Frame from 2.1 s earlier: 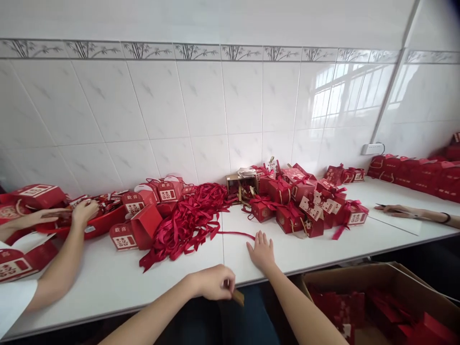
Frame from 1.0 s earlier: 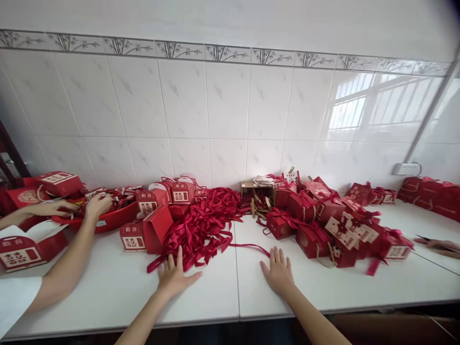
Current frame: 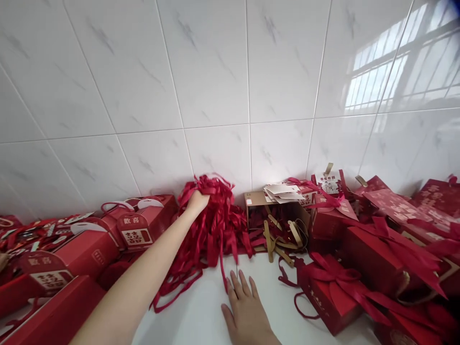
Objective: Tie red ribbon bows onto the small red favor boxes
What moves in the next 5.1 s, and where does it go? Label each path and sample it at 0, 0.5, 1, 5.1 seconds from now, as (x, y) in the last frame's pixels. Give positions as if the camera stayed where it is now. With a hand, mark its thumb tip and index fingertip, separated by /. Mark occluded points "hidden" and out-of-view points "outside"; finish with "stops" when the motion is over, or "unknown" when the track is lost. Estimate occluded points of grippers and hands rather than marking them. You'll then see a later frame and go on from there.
pile of red ribbons: (207, 225) (213, 240) (202, 249) (202, 249)
plain red favor box: (57, 314) (57, 314) (57, 314) outside
single red ribbon: (224, 272) (228, 280) (225, 303) hidden
left hand: (215, 201)/(213, 197) (223, 227)/(225, 215) outside/(220, 309) outside
right hand: (223, 304)/(224, 279) (229, 300)/(221, 296) (223, 338)/outside unknown

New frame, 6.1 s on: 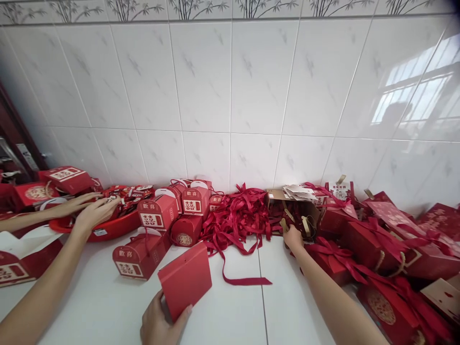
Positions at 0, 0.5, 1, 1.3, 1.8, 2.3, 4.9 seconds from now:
plain red favor box: (186, 279) (193, 278) (198, 276) (199, 275) (215, 293) (227, 286) (227, 286)
gold handle strap: hidden hidden hidden hidden (296, 331) outside hidden
bunch of gold straps: (286, 227) (284, 233) (288, 270) (293, 313) (293, 303) stops
left hand: (186, 300)/(170, 291) (192, 305)/(177, 288) (196, 306)/(180, 287) (198, 307)/(183, 287) (214, 330)/(196, 302) unknown
right hand: (282, 231)/(285, 229) (284, 248)/(287, 243) (309, 315)/(300, 302) outside/(303, 338) (296, 321)/(290, 326) outside outside

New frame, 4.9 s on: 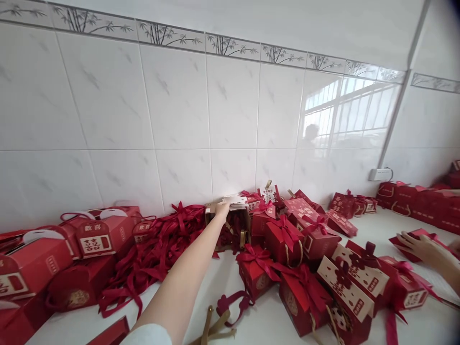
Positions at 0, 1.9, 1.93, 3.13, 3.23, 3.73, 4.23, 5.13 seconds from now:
plain red favor box: (111, 334) (111, 334) (111, 334) outside outside outside outside outside

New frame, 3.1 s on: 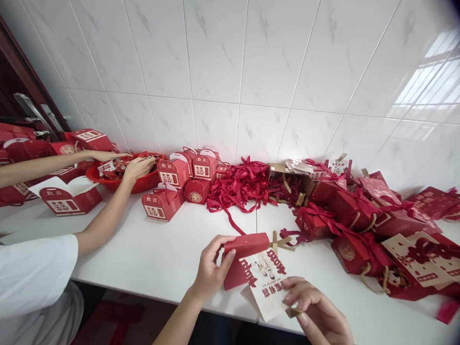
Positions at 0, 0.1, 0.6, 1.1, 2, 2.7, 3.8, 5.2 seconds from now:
plain red favor box: (241, 259) (242, 263) (250, 274) (248, 276) (250, 278) (250, 281) (257, 290) (257, 294)
white printed card: (267, 282) (269, 274) (250, 261) (252, 265) (252, 264) (253, 267) (257, 280) (263, 281)
gold handle strap: (293, 311) (293, 306) (271, 273) (255, 251) (251, 254) (252, 258) (245, 258) (250, 277)
left hand: (232, 249)/(234, 239) (236, 254)/(239, 248) (238, 255)/(243, 255) (246, 257)/(242, 246) (242, 255)/(241, 253) (241, 263)/(232, 251) (243, 256)/(255, 249) (260, 274)/(265, 280)
right hand: (303, 313)/(299, 313) (301, 304)/(300, 306) (263, 257)/(263, 260) (260, 255)/(258, 257) (257, 255)/(260, 248) (255, 256)/(261, 257) (261, 280)/(266, 281) (262, 284)/(268, 284)

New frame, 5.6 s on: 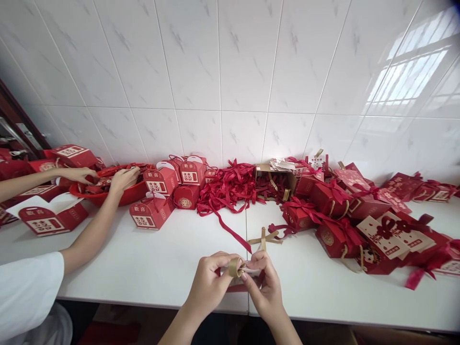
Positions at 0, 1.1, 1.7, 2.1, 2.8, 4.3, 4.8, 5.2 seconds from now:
white printed card: (246, 271) (250, 271) (241, 273) (240, 278) (234, 278) (236, 277) (240, 276) (246, 277)
gold handle strap: (235, 267) (242, 268) (233, 297) (232, 295) (228, 297) (229, 290) (229, 273) (237, 262)
left hand: (242, 263)/(245, 277) (245, 261)/(247, 275) (227, 287)/(242, 285) (227, 292)/(234, 284) (229, 287)/(224, 283) (232, 286)/(228, 278) (234, 269)/(228, 262) (238, 263)/(231, 244)
right hand: (246, 274)/(250, 273) (246, 270)/(251, 264) (241, 284)/(248, 284) (241, 289)/(249, 289) (237, 290)/(231, 282) (236, 286)/(238, 285) (236, 271)/(241, 277) (256, 275)/(253, 267)

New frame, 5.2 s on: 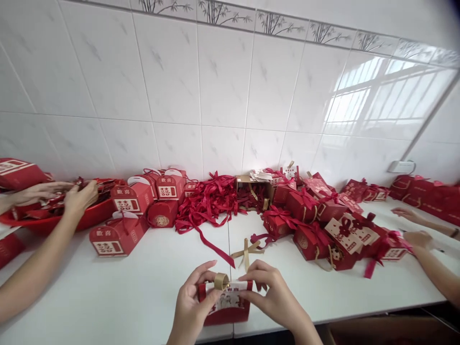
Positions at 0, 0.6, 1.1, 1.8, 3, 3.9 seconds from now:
plain red favor box: (226, 304) (308, 171) hidden hidden hidden hidden
white printed card: (230, 295) (300, 174) hidden hidden hidden hidden
gold handle strap: (247, 255) (247, 255) (245, 250) (239, 252) (238, 291) hidden
left hand: (222, 282)/(214, 261) (199, 278)/(197, 267) (208, 299)/(211, 288) (207, 289)/(215, 283) (230, 306)/(227, 323) (225, 301)/(229, 301)
right hand: (240, 291)/(237, 283) (292, 202)/(295, 189) (240, 271)/(239, 250) (243, 272)/(239, 259) (248, 275)/(244, 278) (257, 234)/(257, 236)

